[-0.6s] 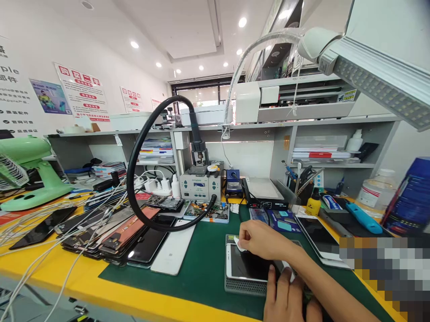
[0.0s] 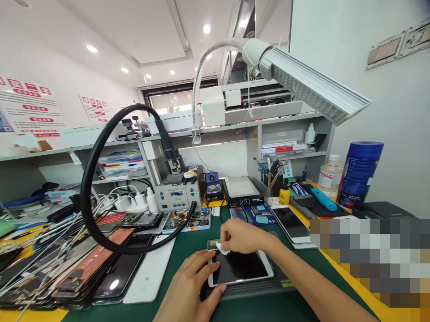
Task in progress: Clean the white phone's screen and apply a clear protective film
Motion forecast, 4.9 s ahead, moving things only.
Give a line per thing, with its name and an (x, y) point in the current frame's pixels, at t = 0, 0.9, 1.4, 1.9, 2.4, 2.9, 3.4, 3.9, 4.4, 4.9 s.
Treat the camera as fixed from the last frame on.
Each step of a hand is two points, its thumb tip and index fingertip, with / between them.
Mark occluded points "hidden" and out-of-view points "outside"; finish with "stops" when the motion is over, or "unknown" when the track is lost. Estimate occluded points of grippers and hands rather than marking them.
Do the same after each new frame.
small white cleaning wipe: (222, 248) (216, 250) (210, 250) (228, 247) (251, 243) (259, 244) (263, 254) (269, 268) (273, 276) (274, 281)
right hand: (219, 248)/(223, 248) (211, 251)/(214, 250) (216, 249)/(207, 254) (234, 244)/(224, 252) (256, 240)/(248, 251) (264, 242)/(255, 246) (267, 253)/(264, 263) (274, 267)/(272, 281) (277, 274)/(270, 283) (276, 280)/(271, 290)

